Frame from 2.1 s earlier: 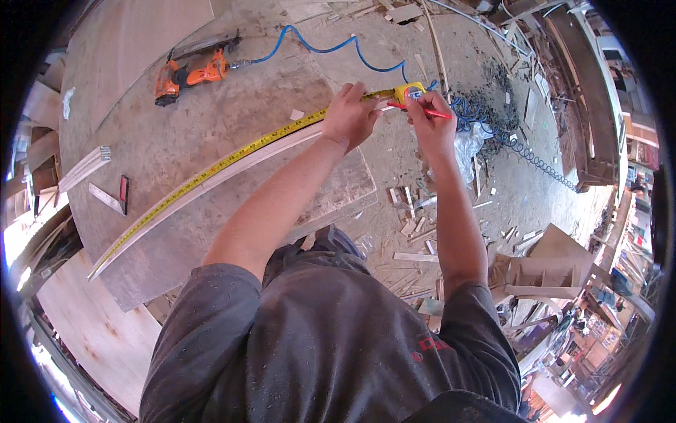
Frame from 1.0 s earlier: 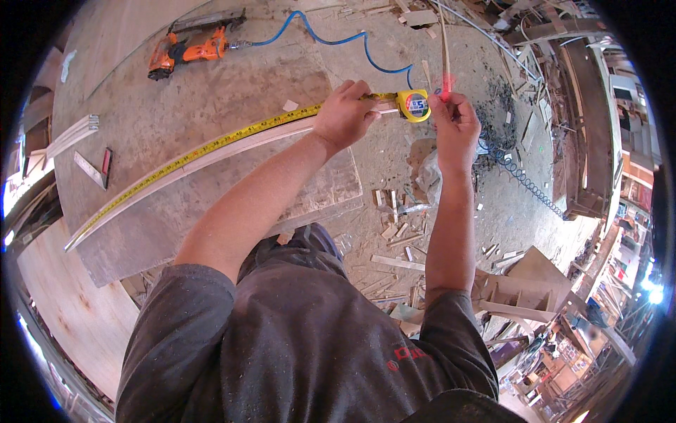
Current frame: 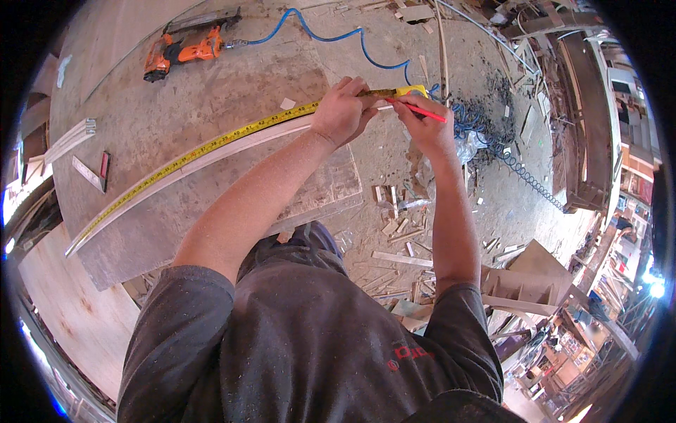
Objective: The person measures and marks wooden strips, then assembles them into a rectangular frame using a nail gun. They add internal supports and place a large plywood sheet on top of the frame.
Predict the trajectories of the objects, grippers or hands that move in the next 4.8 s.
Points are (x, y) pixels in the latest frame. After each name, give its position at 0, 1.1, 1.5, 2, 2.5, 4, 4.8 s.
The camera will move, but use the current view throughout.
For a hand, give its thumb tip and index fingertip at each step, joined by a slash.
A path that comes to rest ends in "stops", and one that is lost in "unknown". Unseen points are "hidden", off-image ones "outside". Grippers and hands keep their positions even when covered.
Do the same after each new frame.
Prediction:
yellow tape measure: (412, 92) (410, 90) (404, 99) (338, 76) (208, 209) (181, 218) (154, 184)
red pencil: (420, 110) (430, 111) (411, 96) (347, 83) (213, 218) (214, 191) (216, 140)
left hand: (373, 111)/(378, 100) (372, 111)/(376, 102) (372, 114)/(377, 102) (291, 96)/(283, 72) (140, 253)/(131, 245) (125, 263)/(127, 256) (85, 226)/(87, 225)
right hand: (397, 106)/(398, 99) (402, 103)/(403, 95) (401, 117)/(394, 84) (331, 98)/(328, 77) (208, 231)/(206, 212) (207, 208)/(210, 197) (204, 144)/(211, 136)

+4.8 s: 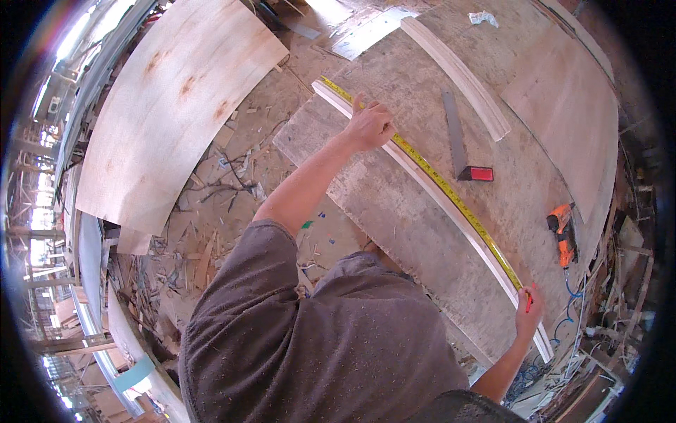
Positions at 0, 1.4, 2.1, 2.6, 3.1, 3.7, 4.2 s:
yellow tape measure: (522, 292) (513, 273) (513, 278) (509, 278) (508, 278) (468, 254) (467, 253)
red pencil: (528, 301) (518, 283) (510, 281) (506, 280) (507, 281) (488, 259) (497, 256)
left hand: (387, 126)/(386, 128) (413, 143)/(403, 126) (466, 242)/(482, 209) (464, 238)/(471, 214) (468, 225)/(468, 213) stops
right hand: (523, 292)/(526, 291) (510, 273)/(514, 273) (506, 270)/(509, 270) (504, 272)/(507, 271) (503, 274)/(507, 272) (483, 248)/(483, 244) (487, 244)/(487, 241)

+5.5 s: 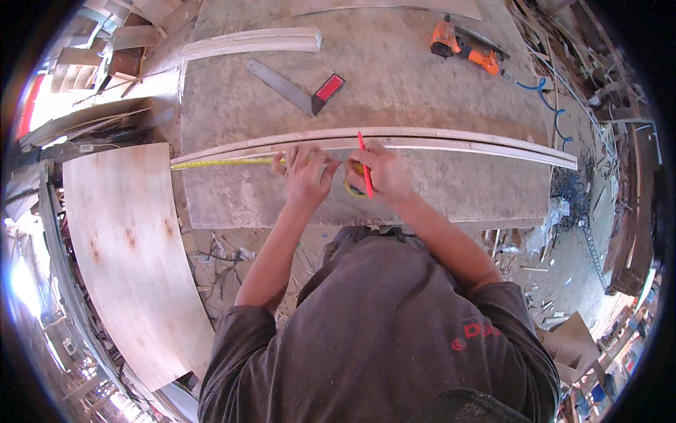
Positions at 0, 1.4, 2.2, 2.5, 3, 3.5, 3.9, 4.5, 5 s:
yellow tape measure: (357, 178) outside outside stops
red pencil: (365, 167) hidden (386, 86) (435, 123) (480, 205) (479, 207) (396, 192) (389, 176) (388, 172)
try square with red handle: (306, 100) (306, 100) (352, 81) (387, 104) (459, 177) (454, 155) (375, 154) (368, 141) (370, 138)
long wooden strip: (380, 132) (380, 132) (380, 132) (380, 132) (331, 132) (352, 133) stops
long wooden strip: (384, 143) (384, 143) (384, 143) (384, 143) (335, 142) (352, 142) stops
left hand: (335, 165)/(327, 161) (311, 220)/(289, 205) (234, 217)/(224, 220) (180, 181)/(180, 185) (185, 155)/(189, 158) (281, 138)/(253, 113) (341, 153)/(340, 124) (341, 152)/(339, 127) (343, 169)/(340, 127)
right hand: (352, 170)/(355, 158) outside (387, 83)/(366, 74) (431, 133)/(410, 107) (461, 197)/(474, 167) (471, 175)/(473, 171) (376, 177)/(376, 173) (370, 160)/(367, 158) (369, 156)/(370, 151)

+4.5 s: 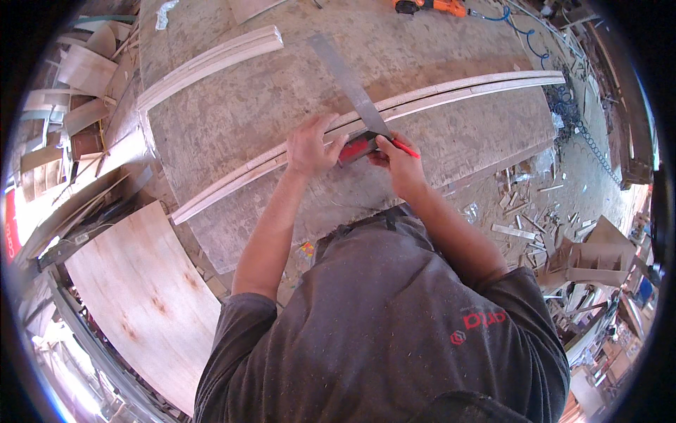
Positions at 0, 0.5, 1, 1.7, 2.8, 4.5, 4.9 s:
red pencil: (404, 147) (400, 144) (402, 143) (409, 118) (410, 126) (561, 99) (576, 101)
try square with red handle: (370, 119) (370, 116) (372, 116) (370, 111) (381, 108) (559, 74) (560, 72)
left hand: (347, 140)/(335, 116) (355, 156)/(336, 115) (358, 154)/(338, 114) (356, 153)/(340, 116) (360, 162)/(338, 107) (542, 103)/(532, 68) (539, 101)/(531, 69)
right hand: (378, 138)/(374, 137) (376, 134)/(374, 128) (379, 133)/(374, 128) (389, 107)/(388, 102) (389, 123)/(388, 129) (546, 87)/(541, 88) (570, 90)/(561, 90)

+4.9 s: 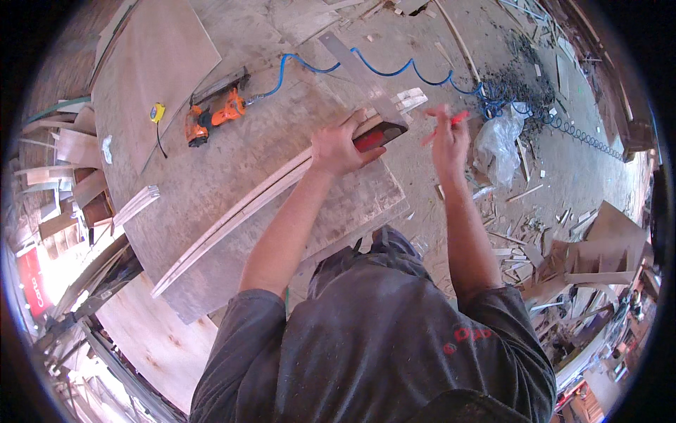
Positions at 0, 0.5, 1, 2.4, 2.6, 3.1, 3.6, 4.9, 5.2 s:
red pencil: (454, 121) (426, 112) (426, 106) (196, 79) (181, 99) (182, 119) stops
try square with red handle: (382, 104) (381, 103) (381, 104) (189, 79) (176, 79) (174, 65) stops
short wooden strip: hidden hidden hidden hidden hidden (133, 209) (142, 218) (150, 303) (154, 319)
stack of short wooden strips: (135, 205) (135, 205) (135, 205) (135, 205) (135, 205) (135, 205) (135, 205) (136, 196) (140, 181)
left hand: (380, 153)/(363, 111) (378, 149)/(364, 111) (376, 150)/(364, 110) (220, 278)/(205, 276) (219, 293)/(205, 291) (215, 296)/(204, 295) (210, 301)/(201, 300) (167, 305)/(169, 293) (173, 318)/(172, 304)
right hand: (440, 107)/(430, 112) (407, 110)/(405, 102) (407, 103)/(405, 99) (192, 85)/(196, 90) (173, 87)/(187, 76) (162, 184)/(155, 180) (166, 204)/(161, 196) (156, 184)/(151, 172) (161, 168)/(156, 160)

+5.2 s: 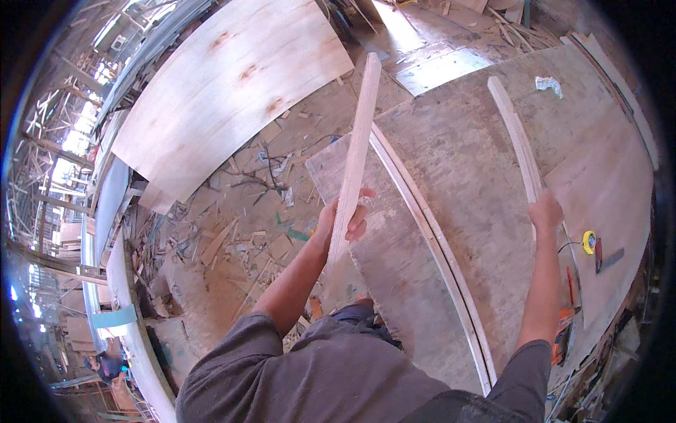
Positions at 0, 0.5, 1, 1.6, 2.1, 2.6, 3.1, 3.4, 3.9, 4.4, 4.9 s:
long wooden strip: (440, 237) (440, 237) (440, 237) (440, 237) (440, 237) (440, 237) (440, 237) (440, 237) (440, 237) (458, 274) (462, 280)
long wooden strip: (431, 242) (431, 242) (431, 242) (431, 242) (431, 242) (431, 242) (431, 242) (431, 242) (431, 242) (444, 273) (441, 285)
short wooden strip: (356, 164) (340, 142) (353, 113) (374, 92) (423, 110) (446, 99) stops
stack of short wooden strips: (522, 146) (529, 142) (535, 162) stops
left hand: (346, 190)/(372, 195) (337, 147)/(363, 149) (347, 129)/(360, 127) (366, 97)/(368, 109) (389, 88)/(391, 94) (387, 103)/(390, 104) (419, 94)/(423, 91) (433, 96)/(436, 92) (421, 177)/(427, 173) (414, 192)/(418, 193) (411, 195)/(435, 196)
right hand: (536, 205)/(543, 197) (518, 192)/(537, 176) (327, 178)/(344, 170) (353, 173)/(366, 162) (397, 148)/(416, 149) (432, 123)/(442, 125) (421, 121)/(433, 130) (411, 194)/(412, 214) (393, 201)/(390, 220) (425, 214)/(422, 238) (419, 215)/(417, 230)

